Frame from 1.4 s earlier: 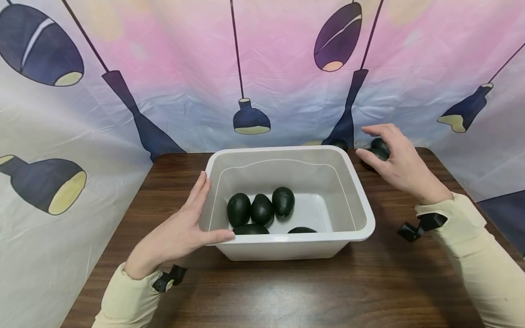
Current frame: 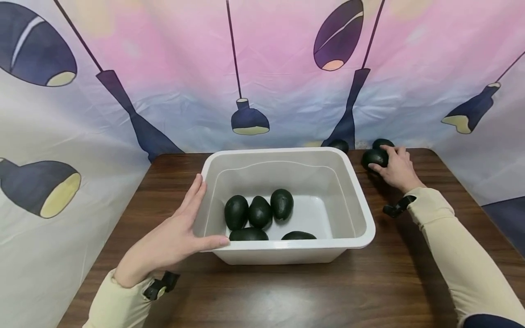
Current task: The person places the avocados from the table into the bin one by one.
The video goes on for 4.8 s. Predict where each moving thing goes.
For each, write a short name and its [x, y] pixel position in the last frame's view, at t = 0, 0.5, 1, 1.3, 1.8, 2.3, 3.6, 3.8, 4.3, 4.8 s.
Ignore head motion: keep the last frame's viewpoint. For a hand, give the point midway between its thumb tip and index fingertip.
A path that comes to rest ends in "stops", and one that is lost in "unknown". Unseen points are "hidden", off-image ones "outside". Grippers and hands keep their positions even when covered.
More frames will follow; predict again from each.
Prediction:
dark green avocado: [375, 159] [375, 160] [374, 161] [375, 161] [380, 155] [365, 139] [332, 165] [328, 169] [311, 212] [311, 212]
right hand: [370, 154] [368, 157] [366, 157] [367, 157] [370, 150] [356, 133] [319, 160] [315, 163] [326, 156] [352, 140]

